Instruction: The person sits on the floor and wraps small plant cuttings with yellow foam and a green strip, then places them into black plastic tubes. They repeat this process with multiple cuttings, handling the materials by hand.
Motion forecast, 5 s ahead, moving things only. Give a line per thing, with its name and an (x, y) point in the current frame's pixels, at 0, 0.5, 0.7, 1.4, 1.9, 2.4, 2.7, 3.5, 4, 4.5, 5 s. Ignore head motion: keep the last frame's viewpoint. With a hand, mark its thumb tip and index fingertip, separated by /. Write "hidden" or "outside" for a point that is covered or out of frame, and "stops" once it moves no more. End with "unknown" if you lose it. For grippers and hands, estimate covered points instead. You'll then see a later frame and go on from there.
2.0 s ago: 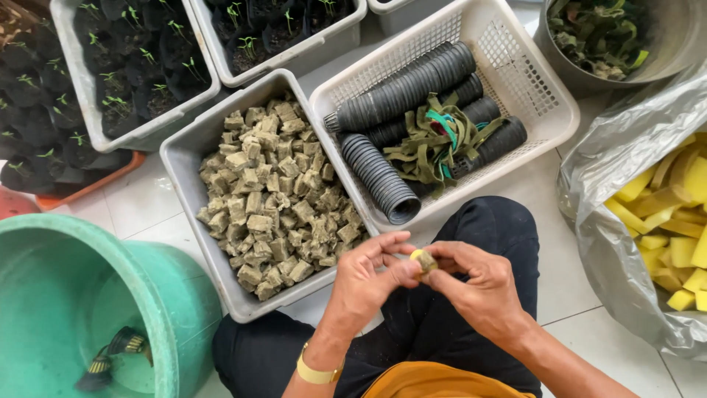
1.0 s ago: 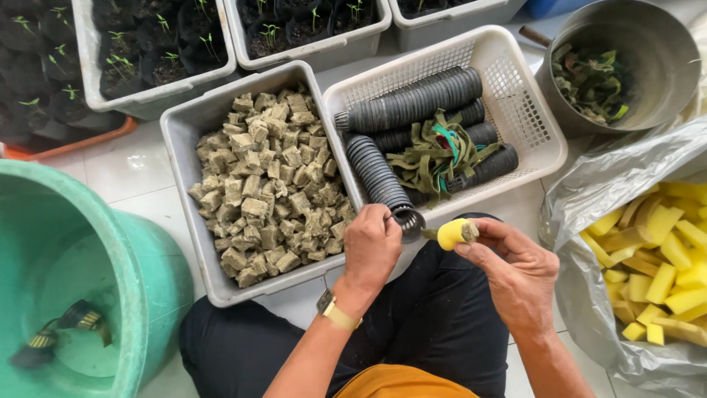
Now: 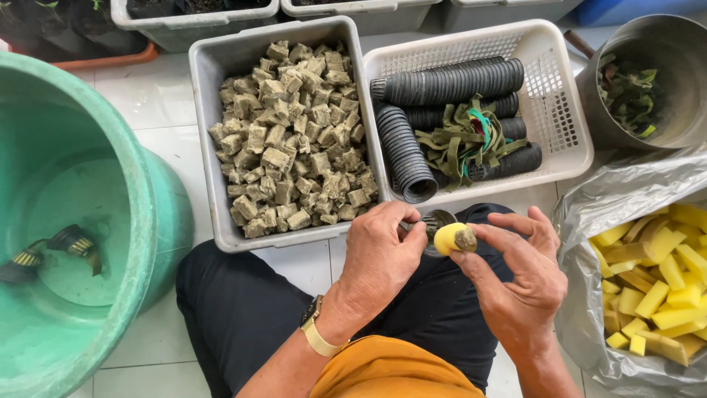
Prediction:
yellow foam-wrapped plug with wick: (454, 239) (448, 234) (449, 229) (451, 239) (443, 259) (442, 257) (438, 259) (442, 256) (439, 257) (435, 255) (426, 258)
black plastic net pot: (436, 229) (438, 230) (446, 227) (465, 235) (454, 260) (456, 254) (455, 260) (459, 258) (453, 261) (449, 261) (430, 262)
left hand: (422, 223)/(416, 216) (424, 222)/(418, 219) (433, 224)/(430, 222) (428, 256)/(424, 240) (422, 267)/(422, 262) (425, 269)/(424, 263) (412, 265)/(418, 268) (427, 263)/(429, 244) (431, 270)/(426, 237) (390, 248)/(384, 219) (428, 273)/(429, 230)
right hand: (457, 253)/(474, 231) (453, 248)/(465, 227) (454, 245)/(459, 221) (489, 237)/(478, 220) (475, 278)/(472, 245) (476, 263)/(475, 242) (462, 268)/(456, 246) (471, 265)/(464, 248) (453, 265)/(448, 246) (457, 267)/(457, 257) (441, 272)/(447, 250)

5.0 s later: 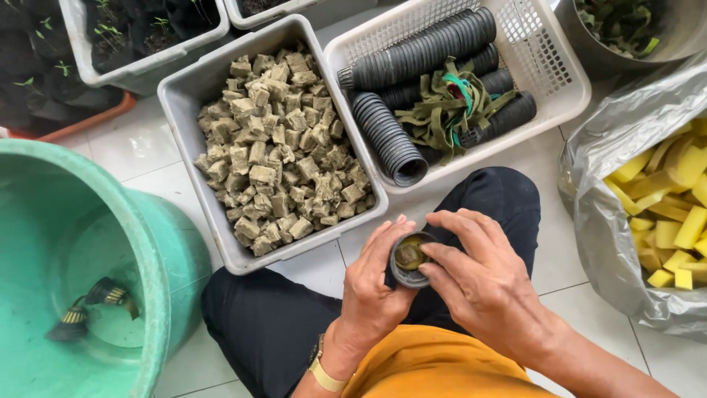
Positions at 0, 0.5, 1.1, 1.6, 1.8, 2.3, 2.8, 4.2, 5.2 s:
yellow foam-wrapped plug with wick: (411, 254) (402, 254) (391, 255) (377, 264) (375, 271) (369, 290) (354, 277) hidden hidden
black plastic net pot: (413, 260) (418, 263) (401, 257) (401, 259) (405, 268) (355, 272) (366, 264) (77, 315) (77, 315)
olive green fabric strip: hidden hidden hidden hidden hidden hidden hidden (455, 135) (435, 214)
left hand: (420, 267)/(409, 225) (410, 268)/(413, 232) (400, 270)/(392, 231) (395, 272)/(377, 235) (396, 273)/(378, 246) (361, 319)/(369, 239) (370, 312)/(368, 252) (363, 238)/(339, 208) (422, 226)/(433, 218)
right hand: (428, 267)/(429, 244) (426, 260)/(421, 249) (424, 291)/(398, 263) (391, 304)/(386, 255) (382, 327)/(392, 266) (406, 298)/(393, 274) (391, 287)/(387, 272) (450, 135)/(453, 133) (453, 207)/(449, 190)

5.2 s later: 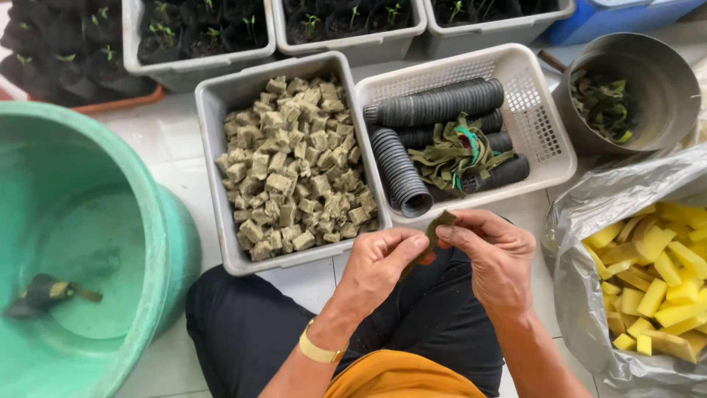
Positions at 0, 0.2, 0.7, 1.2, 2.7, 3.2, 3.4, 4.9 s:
olive green fabric strip: (433, 234) (426, 258) (422, 277) (428, 278) (421, 272) (405, 266) (402, 272) (556, 231)
left hand: (421, 243)/(431, 238) (421, 240)/(431, 245) (423, 250)/(428, 250) (414, 241)/(426, 250) (422, 263)/(424, 234) (402, 258)/(402, 236) (398, 264)/(399, 244) (338, 240)/(338, 234)
right hand: (450, 229)/(448, 215) (447, 236)/(446, 221) (443, 248)/(437, 234) (439, 250)/(434, 240) (436, 250)/(427, 249) (415, 263)/(409, 254) (412, 270)/(404, 262) (558, 234)/(556, 225)

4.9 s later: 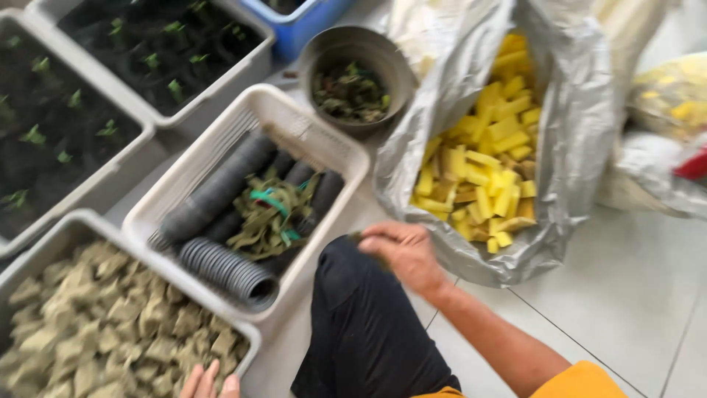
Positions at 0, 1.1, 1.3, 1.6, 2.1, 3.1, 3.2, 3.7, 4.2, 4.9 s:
olive green fabric strip: (365, 243) (488, 194) (501, 212) (482, 211) (438, 242) (288, 393) outside outside outside outside
yellow foam piece: hidden (491, 191) (490, 204) (470, 214) (415, 223) (263, 355) (265, 379) outside outside outside
left hand: (230, 380)/(225, 374) (389, 231)/(387, 223) (408, 236)/(411, 216) (477, 214)/(471, 209) (416, 239)/(415, 211) (257, 366)/(260, 342) (251, 393)/(259, 368) outside outside outside
right hand: (367, 244)/(362, 238) (488, 198)/(491, 194) (503, 196)/(504, 190) (487, 209)/(484, 202) (434, 230)/(426, 221) (277, 362)/(257, 332) (275, 380)/(262, 363) outside outside/(151, 395) outside

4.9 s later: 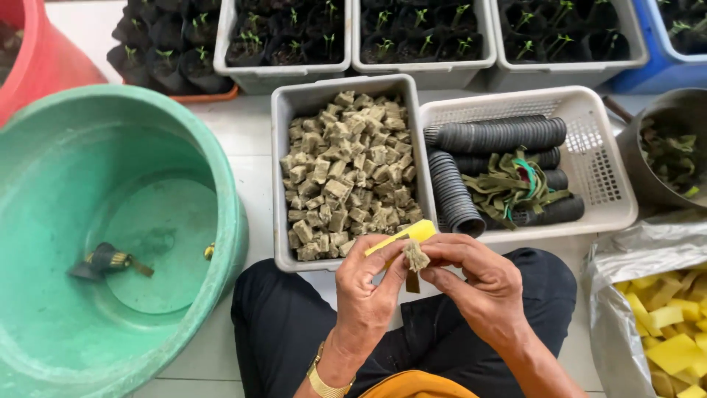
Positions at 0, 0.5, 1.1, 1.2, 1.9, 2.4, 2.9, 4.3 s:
olive green fabric strip: (412, 280) (442, 301) (472, 272) (473, 246) (481, 267) (487, 283) hidden hidden
yellow foam piece: (407, 235) (418, 261) (474, 234) (473, 241) (481, 248) (477, 256) (471, 276) (477, 287)
beige rockwool cube: (415, 256) (458, 266) (479, 258) (480, 256) (488, 249) (482, 255) (477, 271) (469, 270)
left hand: (410, 258)/(408, 243) (441, 257)/(446, 260) (467, 256)/(478, 239) (471, 259)/(478, 231) (460, 274)/(467, 217) (468, 274)/(474, 240) (466, 287)/(473, 255) (466, 290)/(471, 257)
right hand: (429, 274)/(426, 251) (477, 282)/(464, 248) (500, 268)/(492, 251) (500, 267)/(492, 251) (505, 253)/(496, 246) (498, 263)/(488, 257) (488, 271)/(480, 256) (480, 275)/(480, 271)

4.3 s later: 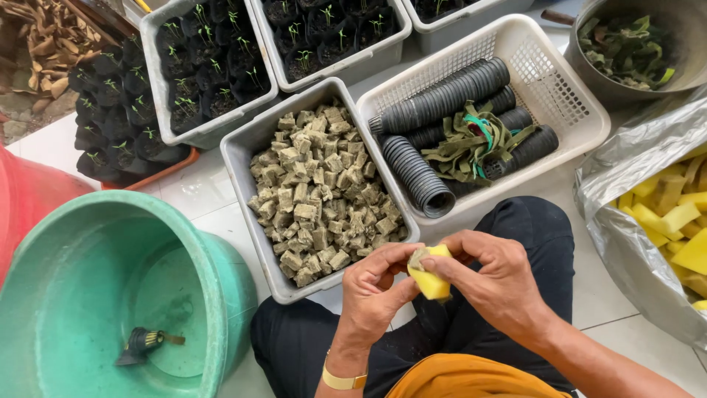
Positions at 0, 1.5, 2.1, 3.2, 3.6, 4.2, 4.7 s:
yellow foam piece: (432, 276) (415, 273) (406, 270) (489, 226) (492, 227) (447, 247) (446, 255)
beige rockwool cube: (420, 261) (414, 254) (405, 263) (502, 227) (508, 226) (459, 247) (454, 253)
black plastic net pot: (439, 203) (439, 203) (439, 203) (433, 204) (434, 224) (444, 247) (452, 249)
left hand: (421, 283)/(419, 248) (410, 278)/(409, 253) (410, 284)/(398, 255) (425, 204)/(422, 201) (419, 217)/(415, 215) (428, 242)/(423, 237) (432, 247)/(427, 243)
right hand: (429, 264)/(433, 259) (425, 262)/(430, 259) (422, 275)/(417, 266) (507, 236)/(503, 219) (509, 239)/(505, 219) (463, 260)/(460, 236) (458, 265)/(455, 242)

